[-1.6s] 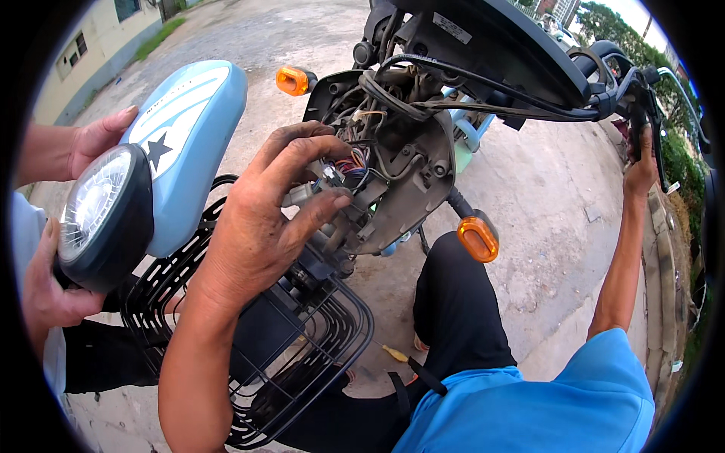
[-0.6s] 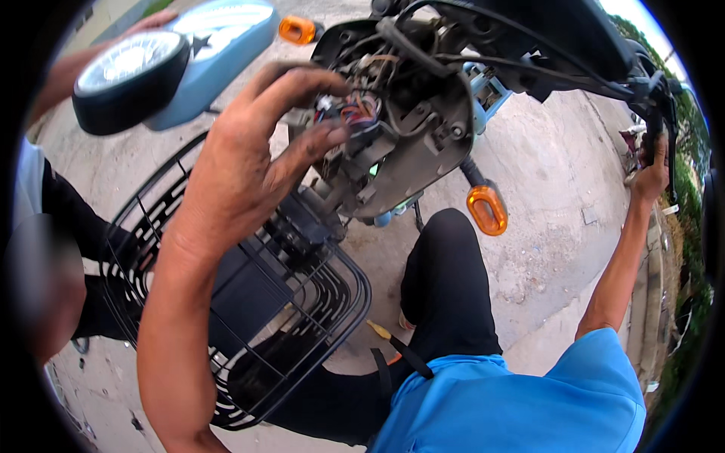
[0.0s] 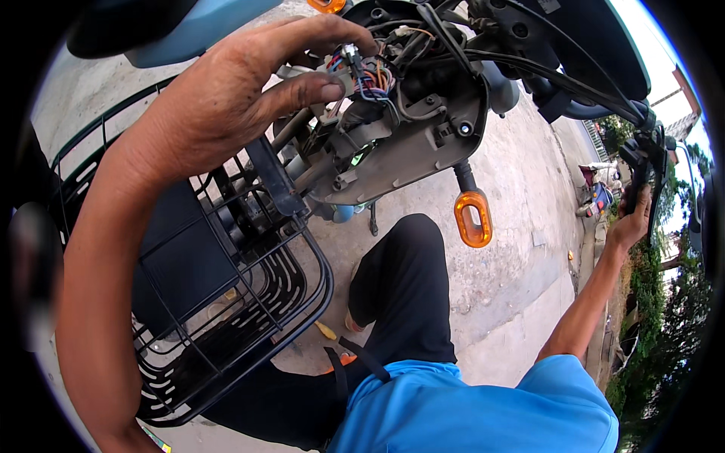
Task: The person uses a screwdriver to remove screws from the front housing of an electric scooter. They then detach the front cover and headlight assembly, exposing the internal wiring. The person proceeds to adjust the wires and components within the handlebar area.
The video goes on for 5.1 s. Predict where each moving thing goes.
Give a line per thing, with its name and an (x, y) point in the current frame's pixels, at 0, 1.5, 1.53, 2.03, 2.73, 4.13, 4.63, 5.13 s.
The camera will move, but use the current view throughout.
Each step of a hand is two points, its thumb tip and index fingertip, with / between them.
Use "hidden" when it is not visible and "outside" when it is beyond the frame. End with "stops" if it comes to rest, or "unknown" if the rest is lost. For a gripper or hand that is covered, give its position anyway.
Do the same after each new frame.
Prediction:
long yellow-handled screwdriver: (319, 326) (319, 326) (319, 326) (303, 308) (301, 315) (266, 400) (221, 298) (205, 236)
bundle of coloured wires with white connectors: (369, 77) (353, 86) stops
black scooter handlebar and front housing with basket: (402, 96) (389, 83) stops
left hand: (338, 92)/(364, 47) (271, 254)/(298, 184) (276, 263)/(295, 197) (290, 252)/(262, 212) (273, 269)/(259, 234) outside outside/(98, 435) unknown
right hand: (646, 189)/(637, 183) (450, 242)/(450, 230) (429, 249)/(428, 238) (322, 327)/(320, 325) (312, 326)/(309, 315) (369, 358)/(334, 356) (374, 176)/(330, 177) (373, 122)/(334, 119)

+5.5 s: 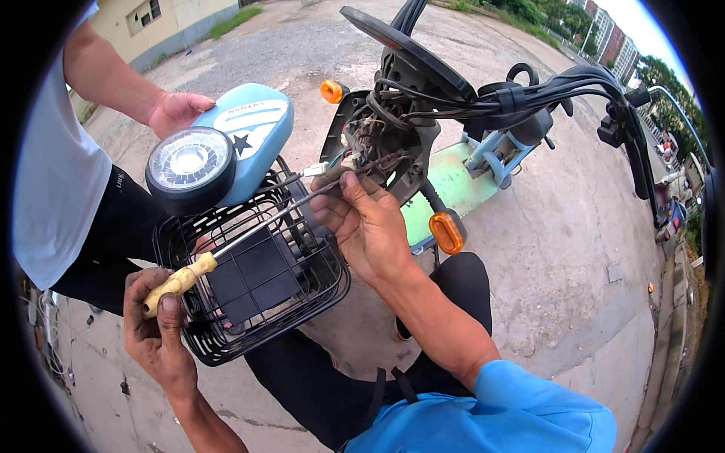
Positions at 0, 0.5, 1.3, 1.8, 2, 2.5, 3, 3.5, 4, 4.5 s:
long yellow-handled screwdriver: (267, 222) (264, 211) (266, 211) (266, 210) (265, 207) (265, 211) (266, 216) (266, 216) (267, 221) (235, 267)
left hand: (166, 292)/(163, 279) (169, 271)/(159, 251) (128, 247)/(144, 233) (131, 257)/(134, 234) (129, 265)/(138, 245) (121, 257)/(134, 240) (123, 264)/(131, 243) (126, 270)/(131, 249) (141, 264)/(143, 264) (381, 161)/(373, 156)
right hand: (352, 175)/(330, 178) (348, 172)/(325, 173) (324, 185)/(302, 175) (327, 183)/(309, 175) (327, 181)/(311, 175) (329, 177)/(316, 179) (332, 178)/(320, 180) (336, 179)/(324, 183) (330, 177)/(313, 183) (322, 187)/(307, 171)

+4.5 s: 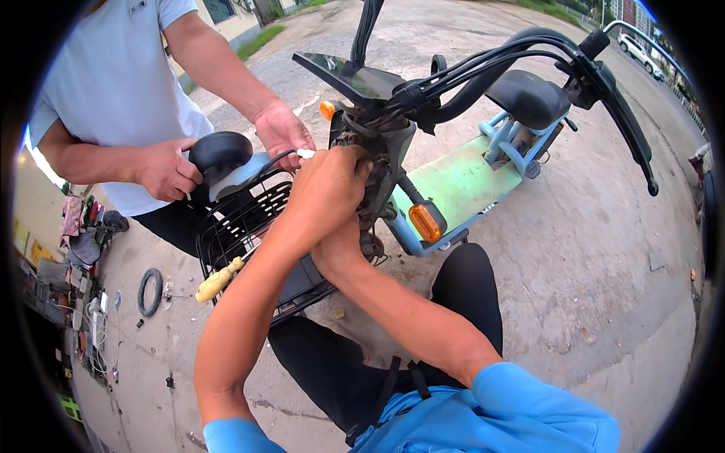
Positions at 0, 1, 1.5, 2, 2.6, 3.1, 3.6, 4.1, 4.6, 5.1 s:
long yellow-handled screwdriver: (249, 256) (355, 324) (407, 299) (438, 282) (426, 288) (399, 303) (355, 317) (294, 316) (271, 303) (264, 295)
black scooter handlebar and front housing with basket: (372, 153) (368, 170) (366, 156) stops
left hand: (362, 165)/(360, 162) (345, 178)/(340, 179) (436, 229)/(437, 233) (423, 208)/(427, 210) (408, 323)/(398, 307) (362, 346)/(355, 328) (318, 367)/(303, 356) (252, 381)/(235, 368) (226, 369)/(211, 355) (217, 359)/(204, 344)
right hand: (322, 192)/(312, 180) (340, 265)/(342, 274) (420, 273)/(414, 281) (441, 271)/(435, 278) (449, 263)/(441, 267) (436, 266)/(428, 269) (393, 275)/(385, 281) (372, 255)/(365, 263) (380, 216)/(389, 207) (381, 221)/(388, 212)

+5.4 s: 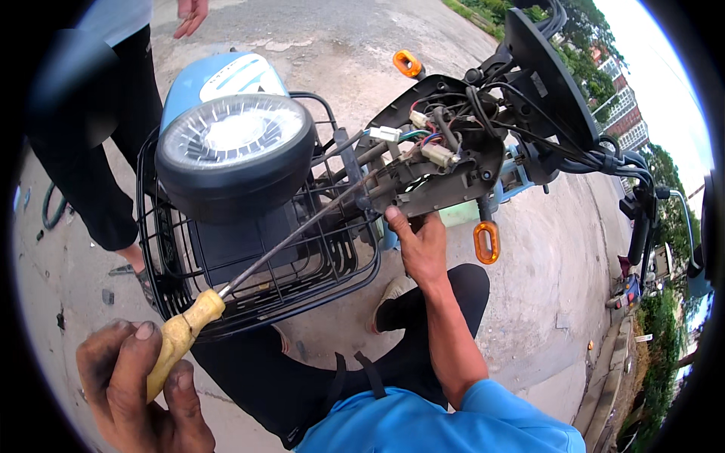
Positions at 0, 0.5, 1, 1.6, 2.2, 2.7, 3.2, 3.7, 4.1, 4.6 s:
long yellow-handled screwdriver: (279, 247) (270, 127) (290, 95) (428, 168) (410, 157) (406, 143) (396, 136) (397, 144) stops
left hand: (167, 370)/(137, 328) (74, 265)/(63, 214) (136, 158)/(124, 123) (358, 319)/(365, 288) (379, 130)/(402, 90) (361, 137)/(372, 119) (378, 145)/(375, 132) (380, 148)/(369, 159) (385, 143)/(377, 153) (373, 144)/(365, 153)
right hand: (392, 211)/(402, 203) (409, 196)/(432, 154) (415, 186)/(429, 166) (411, 187)/(374, 182) (394, 167)/(382, 156) (387, 158)/(391, 147) (387, 155)/(397, 135) (381, 164)/(393, 143) (381, 164)/(394, 143) (380, 165)/(399, 154)

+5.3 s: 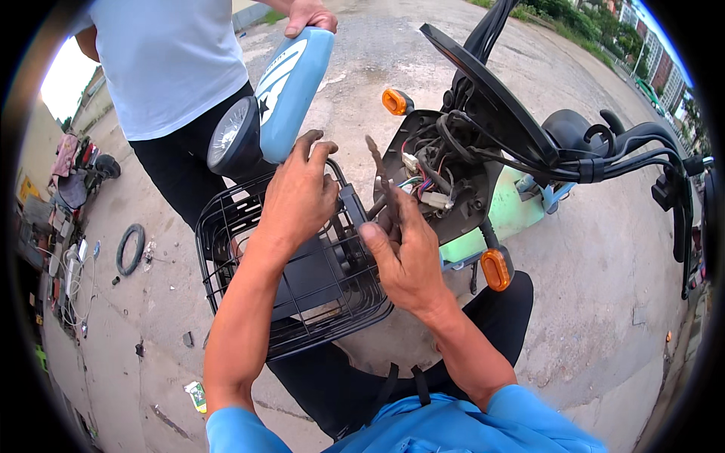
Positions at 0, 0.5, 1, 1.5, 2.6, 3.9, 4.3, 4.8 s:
long yellow-handled screwdriver: (438, 215) (506, 255) (332, 254) (292, 196) (320, 211) (335, 214) (333, 209) (337, 221)
bundle of coloured wires with white connectors: (421, 185) (421, 185) (421, 185) (441, 184) (447, 196) (430, 202) stops
left hand: (324, 176)/(325, 155) (340, 197)/(328, 167) (235, 316)/(221, 288) (222, 255)/(211, 236) (212, 270)/(205, 246) (234, 278)/(225, 246) (229, 265)/(226, 240) (230, 289)/(219, 259)
right hand: (372, 220)/(384, 192) (449, 271)/(433, 240) (364, 239)/(354, 187) (365, 226)/(374, 193) (376, 238)/(376, 214) (433, 218)/(435, 190) stops

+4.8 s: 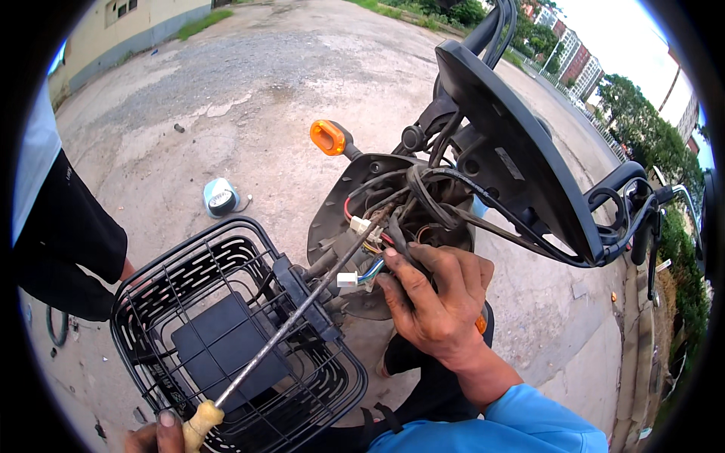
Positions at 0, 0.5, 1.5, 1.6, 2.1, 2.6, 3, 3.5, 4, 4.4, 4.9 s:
long yellow-handled screwdriver: (290, 323) (268, 306) (248, 290) (259, 293) (250, 285) (265, 306) (272, 313) (256, 311) (295, 331) (308, 309) (299, 301)
left hand: (197, 444)/(165, 411) (164, 417)/(142, 378) (115, 407)/(103, 375) (127, 395)/(117, 367) (123, 392)/(103, 349) (149, 397)/(121, 376) (168, 399)/(145, 386) (146, 409)/(105, 376) (217, 427)/(201, 406) (196, 393)/(184, 373) (192, 387)/(182, 360)
right hand: (394, 280)/(397, 252) (392, 285)/(394, 253) (391, 290)/(391, 255) (391, 288)/(394, 254) (397, 288)/(401, 251) (515, 257)/(503, 218) unknown

